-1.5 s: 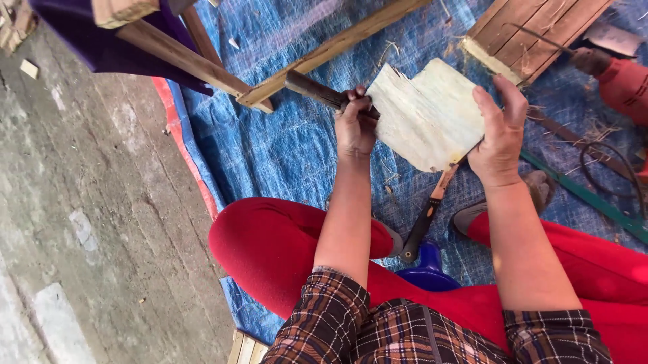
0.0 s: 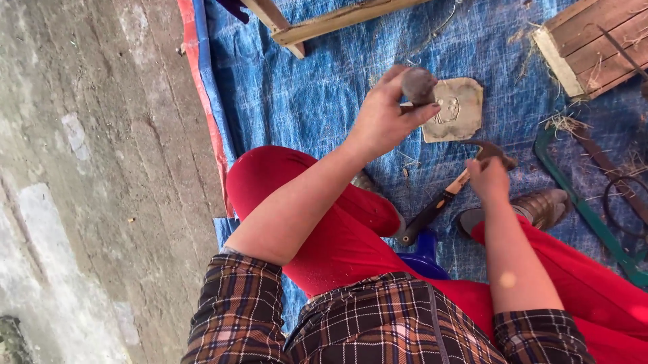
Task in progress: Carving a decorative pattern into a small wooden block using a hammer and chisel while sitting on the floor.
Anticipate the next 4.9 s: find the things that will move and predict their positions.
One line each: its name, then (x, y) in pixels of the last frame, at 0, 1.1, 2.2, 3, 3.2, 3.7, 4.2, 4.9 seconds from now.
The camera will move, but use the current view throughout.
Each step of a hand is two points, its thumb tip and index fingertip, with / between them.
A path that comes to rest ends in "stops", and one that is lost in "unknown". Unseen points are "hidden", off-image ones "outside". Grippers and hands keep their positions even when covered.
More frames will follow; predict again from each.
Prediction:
chisel with dark wooden handle: (418, 87) (438, 82) (433, 84) (432, 84) (436, 85) (432, 95) (444, 91) (436, 90)
claw hammer with black grip: (453, 189) (487, 191) (481, 195) (484, 193) (494, 184) (475, 118) (489, 114) (494, 125)
left hand: (435, 109)/(432, 82) (448, 95)/(440, 76) (443, 97)/(437, 75) (446, 95)/(437, 76) (448, 98)/(439, 79) (446, 106)/(434, 93) (452, 103)/(443, 90) (452, 100)/(438, 88)
right hand: (469, 162)/(478, 172) (495, 170)/(495, 166) (488, 168)/(484, 163) (488, 167)/(483, 163) (490, 158)/(484, 154) (459, 130)/(468, 131) (474, 131)/(481, 130) (469, 143)/(477, 139)

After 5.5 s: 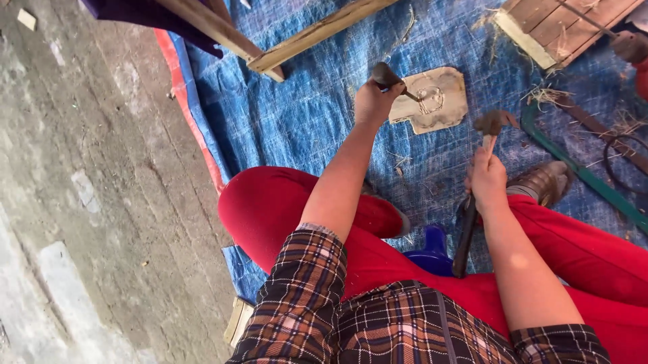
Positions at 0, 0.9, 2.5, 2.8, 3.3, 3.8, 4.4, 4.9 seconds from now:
chisel with dark wooden handle: (393, 82) (350, 93) (308, 91) stops
claw hammer with black grip: (479, 179) (481, 186) (422, 170) stops
red electric drill: (638, 63) (638, 63) outside outside (574, 156) (539, 149) (505, 155) (500, 146)
left hand: (400, 86)/(389, 87) (337, 92)/(337, 101) (527, 148)/(521, 125) (635, 161)/(623, 158) (494, 77)/(523, 89) (469, 75)/(508, 83) (458, 100)/(477, 108) (448, 101)/(467, 105)
right hand: (482, 148)/(472, 164) (480, 169)/(506, 154) outside outside (636, 247)/(645, 252) (609, 245)/(593, 195) (566, 225)/(553, 199) (567, 211)/(552, 175)

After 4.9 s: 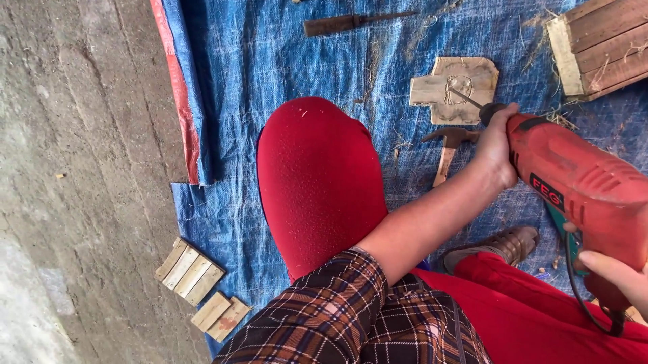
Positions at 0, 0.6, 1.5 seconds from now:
red electric drill: (577, 182) (571, 173) (571, 164)
left hand: (511, 105)/(529, 119) (507, 100)/(521, 114) (505, 94)/(522, 107)
right hand: (587, 259)/(582, 221) (580, 241)/(574, 219) (583, 233)/(575, 219)

